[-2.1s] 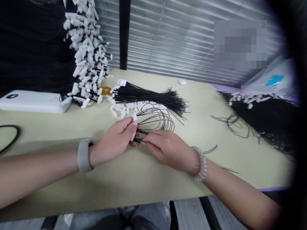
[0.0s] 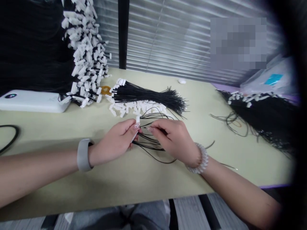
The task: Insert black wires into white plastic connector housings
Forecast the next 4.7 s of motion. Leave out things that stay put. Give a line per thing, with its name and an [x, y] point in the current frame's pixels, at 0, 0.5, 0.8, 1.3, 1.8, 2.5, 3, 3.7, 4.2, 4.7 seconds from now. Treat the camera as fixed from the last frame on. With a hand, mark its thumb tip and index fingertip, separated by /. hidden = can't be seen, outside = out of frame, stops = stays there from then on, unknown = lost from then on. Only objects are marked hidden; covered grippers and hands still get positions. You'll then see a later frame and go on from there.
black wire harness with white connectors: [150, 139] [150, 139] [150, 141] [148, 128] [144, 123] [145, 123] [149, 127] [148, 134] [148, 134] [148, 140]
left hand: [140, 124]/[140, 134] [142, 125]/[140, 135] [142, 126]/[140, 136] [135, 117]/[137, 126] [131, 113]/[134, 121] [133, 115]/[136, 124] [132, 115]/[137, 125] [137, 118]/[138, 130] [138, 118]/[139, 130] [141, 124]/[137, 136]
right hand: [153, 128]/[153, 134] [152, 130]/[152, 136] [151, 129]/[149, 134] [162, 123]/[162, 121] [150, 137]/[151, 136] [154, 134]/[155, 136] [197, 99]/[198, 88] [155, 128]/[153, 130] [156, 129]/[152, 132] [150, 130]/[145, 132]

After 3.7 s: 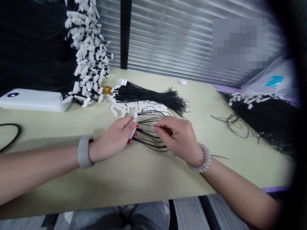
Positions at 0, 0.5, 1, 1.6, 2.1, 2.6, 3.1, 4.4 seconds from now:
black wire harness with white connectors: [149, 134] [149, 135] [149, 140] [148, 127] [144, 120] [142, 118] [152, 129] [152, 141]
left hand: [139, 118]/[139, 130] [140, 118]/[140, 130] [143, 124]/[138, 136] [132, 113]/[136, 121] [128, 112]/[131, 119] [127, 111]/[129, 117] [138, 119]/[140, 129] [145, 130]/[142, 141]
right hand: [157, 128]/[154, 130] [158, 130]/[154, 133] [152, 131]/[146, 132] [164, 122]/[169, 124] [181, 121]/[180, 122] [190, 128]/[187, 125] unknown

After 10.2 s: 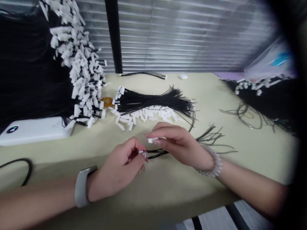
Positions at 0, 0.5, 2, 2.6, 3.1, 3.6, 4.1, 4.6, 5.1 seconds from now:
black wire harness with white connectors: [161, 153] [171, 151] [163, 164] [172, 165] [179, 160] [180, 160] [174, 159] [168, 161] [168, 161]
white plastic connector housing: [153, 140] [153, 147] [145, 142] [145, 141] [140, 136] [138, 134] [138, 133] [142, 136] [142, 136]
left hand: [145, 152]/[144, 156] [150, 158]/[147, 160] [145, 148]/[139, 155] [144, 146]/[140, 154] [141, 142]/[139, 150] [138, 138]/[138, 143] [137, 137]/[139, 142] [141, 139]/[142, 146] [141, 139]/[141, 146]
right hand: [156, 141]/[146, 136] [156, 154]/[149, 145] [156, 155]/[159, 164] [163, 141]/[164, 145] [183, 114]/[193, 123] [246, 81]/[222, 77] [165, 130]/[164, 131] [158, 138]/[156, 140] [160, 139]/[156, 139]

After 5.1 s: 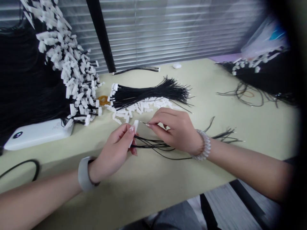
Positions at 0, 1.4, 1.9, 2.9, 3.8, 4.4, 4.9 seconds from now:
black wire harness with white connectors: [163, 145] [162, 154] [163, 155] [150, 142] [160, 138] [162, 133] [162, 133]
white plastic connector housing: [136, 125] [140, 134] [140, 135] [132, 123] [129, 123] stops
left hand: [136, 128]/[137, 135] [143, 139]/[142, 149] [142, 139]/[141, 149] [135, 129]/[137, 135] [133, 127]/[135, 133] stops
right hand: [153, 125]/[150, 127] [156, 129]/[151, 132] [154, 131]/[150, 135] [148, 136]/[150, 142] [158, 121]/[158, 124] [177, 91]/[173, 91] [164, 106]/[162, 105]

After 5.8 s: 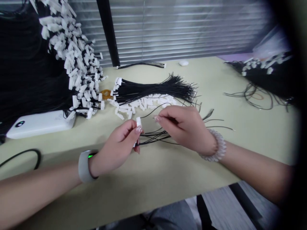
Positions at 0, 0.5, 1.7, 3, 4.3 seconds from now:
black wire harness with white connectors: [162, 135] [158, 139] [162, 135] [159, 146] [169, 138]
white plastic connector housing: [139, 122] [143, 128] [136, 122] [137, 125] [132, 118]
left hand: [141, 127]/[141, 134] [145, 135]/[142, 143] [141, 128]/[141, 135] [141, 130]/[142, 134] [136, 123]/[138, 128]
right hand: [160, 120]/[161, 126] [152, 125]/[156, 131] [158, 112]/[158, 110] [151, 138]/[154, 146] [214, 71]/[216, 47]

